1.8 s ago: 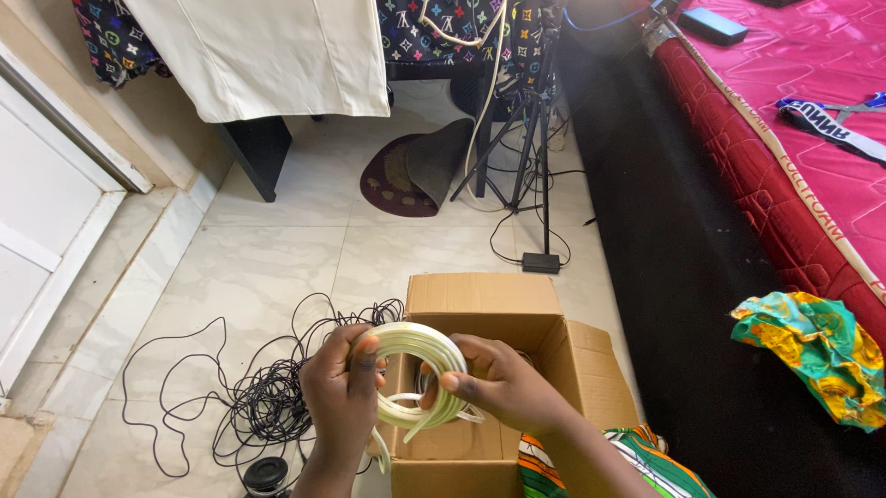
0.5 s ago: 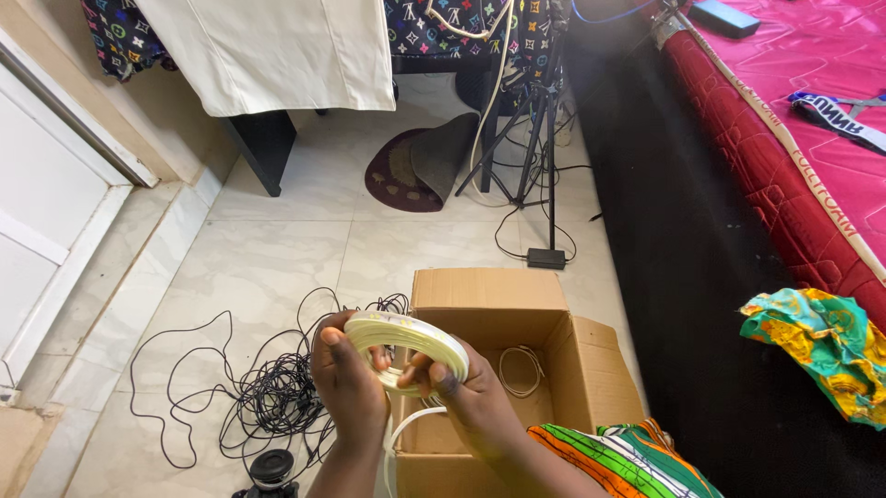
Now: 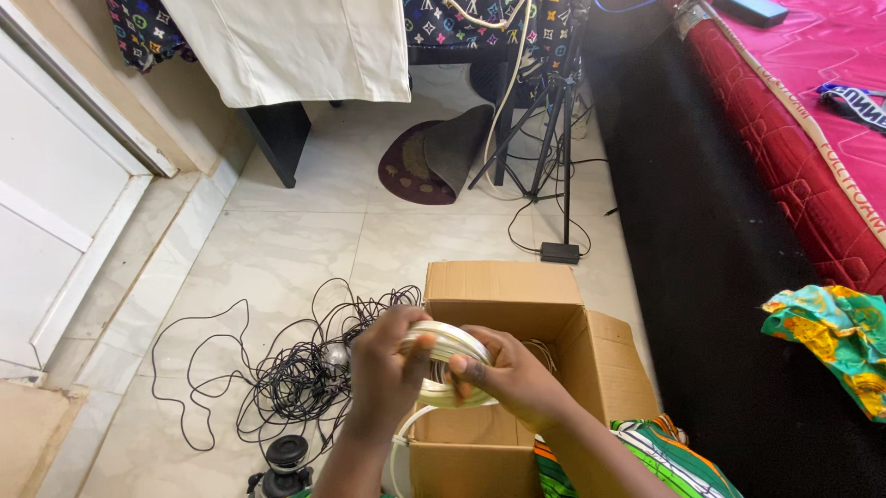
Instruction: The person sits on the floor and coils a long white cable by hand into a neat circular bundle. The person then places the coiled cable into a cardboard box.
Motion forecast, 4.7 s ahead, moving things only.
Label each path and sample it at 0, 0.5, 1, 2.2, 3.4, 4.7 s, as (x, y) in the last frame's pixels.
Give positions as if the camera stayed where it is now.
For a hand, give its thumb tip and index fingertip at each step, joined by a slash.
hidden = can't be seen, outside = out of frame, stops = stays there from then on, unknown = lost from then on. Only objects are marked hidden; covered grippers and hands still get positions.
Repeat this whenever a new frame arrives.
coiled white cable: (446, 362) (462, 351) (460, 354) (454, 358) (466, 338) (454, 369)
left hand: (429, 340)/(425, 324) (405, 378)/(430, 315) (434, 371)/(424, 324) (409, 329)/(420, 329) (429, 333)/(428, 312) (463, 359)/(441, 350)
right hand: (451, 363)/(439, 357) (489, 324)/(465, 324) (493, 326)/(464, 329) (474, 339)/(461, 351) (515, 305)/(495, 336) (465, 368)/(462, 338)

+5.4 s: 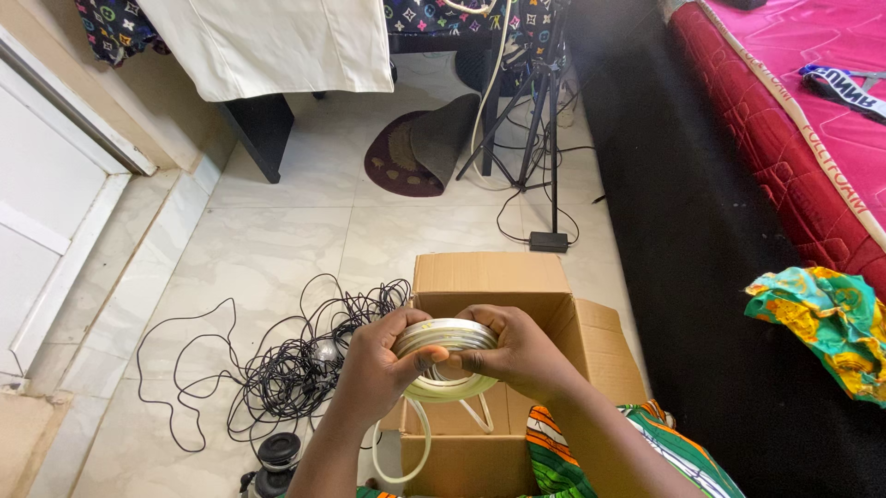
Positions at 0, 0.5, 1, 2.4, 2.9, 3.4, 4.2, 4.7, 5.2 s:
coiled white cable: (446, 360) (448, 329) (461, 358) (470, 335) (459, 331) (453, 347) (448, 353) stops
left hand: (445, 355)/(432, 337) (406, 330)/(419, 325) (447, 362)/(451, 347) (415, 339)/(431, 312) (431, 328)/(428, 314) (430, 340)/(429, 330) (431, 328)/(417, 344) (441, 345)/(425, 334) (440, 351)/(433, 345)
right hand: (449, 360)/(449, 338) (468, 329)/(466, 309) (469, 351)/(458, 330) (510, 316)/(488, 302) (499, 310)/(477, 291) (462, 344)/(460, 323) (461, 344)/(456, 327) (454, 341)/(458, 328) (465, 343)/(455, 326)

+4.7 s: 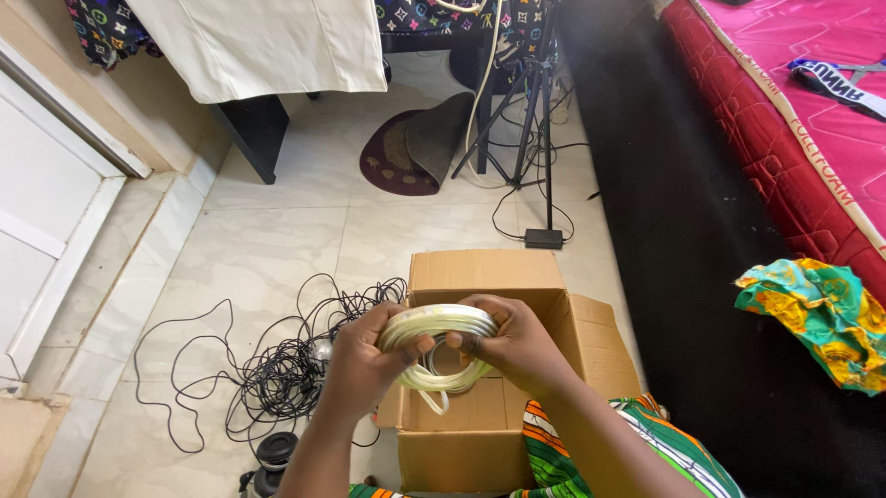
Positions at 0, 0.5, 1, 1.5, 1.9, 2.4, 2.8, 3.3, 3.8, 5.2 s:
coiled white cable: (439, 347) (438, 354) (432, 357) (436, 357) (421, 342) (421, 342) (421, 341) (429, 345) (440, 359) (467, 309)
left hand: (433, 343)/(419, 333) (432, 349)/(426, 343) (425, 350)/(418, 344) (428, 352)/(421, 344) (397, 321)/(395, 329) (402, 319)/(398, 328) (404, 321)/(398, 326) (419, 330)/(411, 332) (429, 340)/(424, 336) (443, 331)/(439, 300)
right hand: (446, 338)/(451, 326) (457, 340)/(447, 324) (449, 340)/(439, 325) (456, 329)/(447, 326) (456, 334)/(450, 315) (456, 329)/(449, 315) (458, 329)/(458, 317) (457, 336)/(446, 316) (448, 329)/(443, 335) (504, 286)/(486, 269)

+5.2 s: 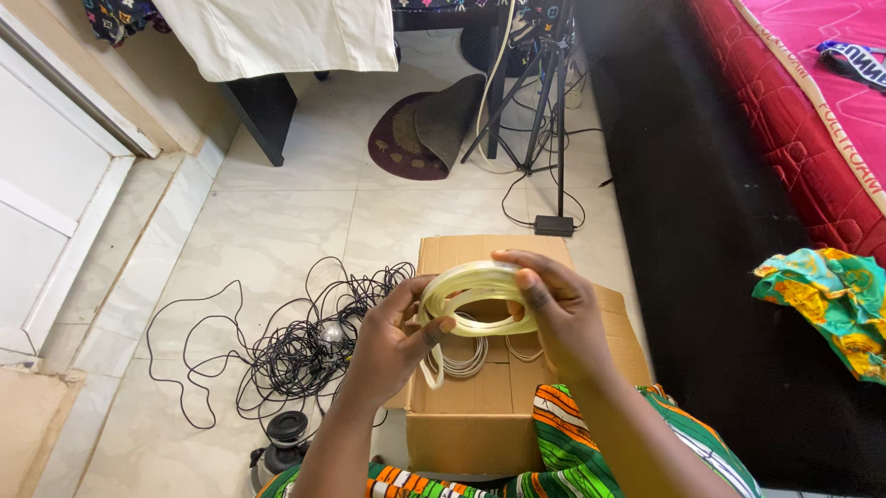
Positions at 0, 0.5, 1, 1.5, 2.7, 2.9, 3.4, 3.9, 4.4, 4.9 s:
coiled white cable: (479, 297) (482, 294) (463, 296) (455, 319) (474, 302) (482, 292) (474, 293) (449, 296) (458, 338) (464, 342)
left hand: (454, 320)/(450, 288) (441, 316)/(445, 290) (436, 312)/(434, 283) (446, 319)/(443, 298) (451, 323)/(449, 294) (459, 334)/(454, 293) (464, 331)/(453, 292) (413, 315)/(419, 286) (449, 323)/(454, 313) (453, 325)/(455, 299)
right hand: (518, 275)/(498, 257) (563, 263)/(520, 249) (537, 265)/(501, 283) (500, 272)/(473, 294) (532, 275)/(508, 296) (573, 264)/(524, 290) (564, 267)/(515, 303) (527, 260)/(479, 274) (486, 309)/(471, 309) (476, 300)/(478, 325)

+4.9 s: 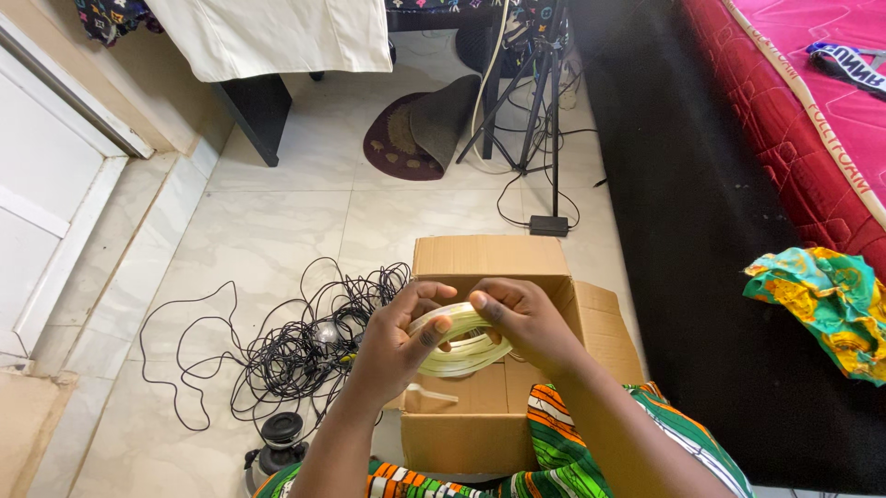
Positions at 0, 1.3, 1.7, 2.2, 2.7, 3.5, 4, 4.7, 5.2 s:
coiled white cable: (461, 339) (465, 301) (462, 325) (463, 338) (466, 338) (470, 322) (468, 325) (462, 337) (461, 337)
left hand: (449, 322)/(452, 296) (434, 312)/(426, 273) (446, 328)/(447, 292) (453, 344)/(454, 313) (449, 325)/(444, 314) (427, 299)/(430, 288) (420, 296)/(423, 306) (447, 303)/(446, 316) (449, 305)/(445, 319)
right hand: (472, 297)/(475, 322) (540, 251)/(503, 285) (473, 323)/(478, 303) (471, 340)/(469, 310) (464, 340)/(472, 320) (488, 295)/(480, 289) (478, 309)/(475, 299) (460, 333)/(464, 318) (458, 333)/(466, 321)

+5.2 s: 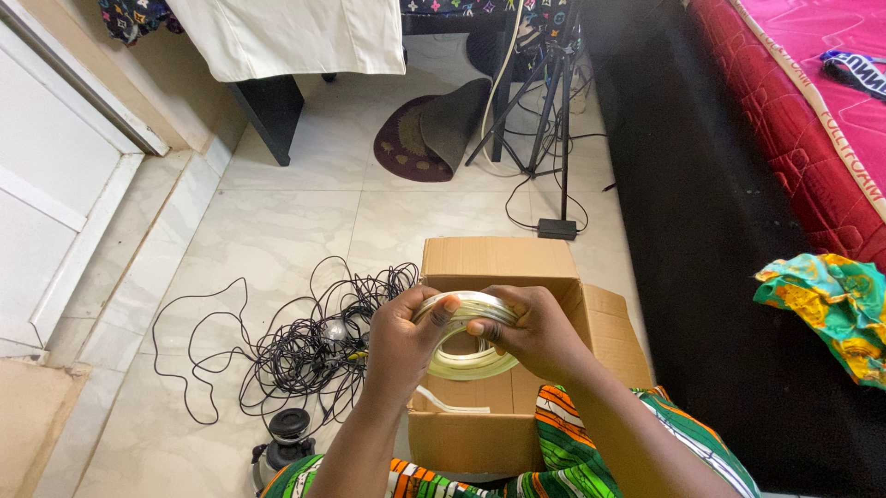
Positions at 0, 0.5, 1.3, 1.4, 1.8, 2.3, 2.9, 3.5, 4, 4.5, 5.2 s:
coiled white cable: (468, 335) (464, 335) (469, 336) (471, 337) (466, 331) (478, 318) (486, 303) (489, 291) (485, 290) (490, 288) (463, 301)
left hand: (457, 303)/(451, 317) (463, 303)/(427, 313) (469, 315)/(446, 303) (472, 315)/(451, 303) (449, 312)/(442, 294) (451, 331)/(445, 307) (453, 325)/(452, 301) (462, 327)/(459, 307) (457, 326)/(450, 300) (454, 309)/(461, 300) (414, 305)/(434, 291)
right hand: (466, 330)/(473, 319) (458, 332)/(466, 320) (469, 314)/(467, 303) (470, 315)/(468, 304) (473, 309)/(471, 296) (496, 292)/(495, 288) (515, 279)/(510, 276) (523, 271)/(516, 264) (517, 275)/(513, 267) (533, 266)/(521, 261) (514, 287)/(490, 281)

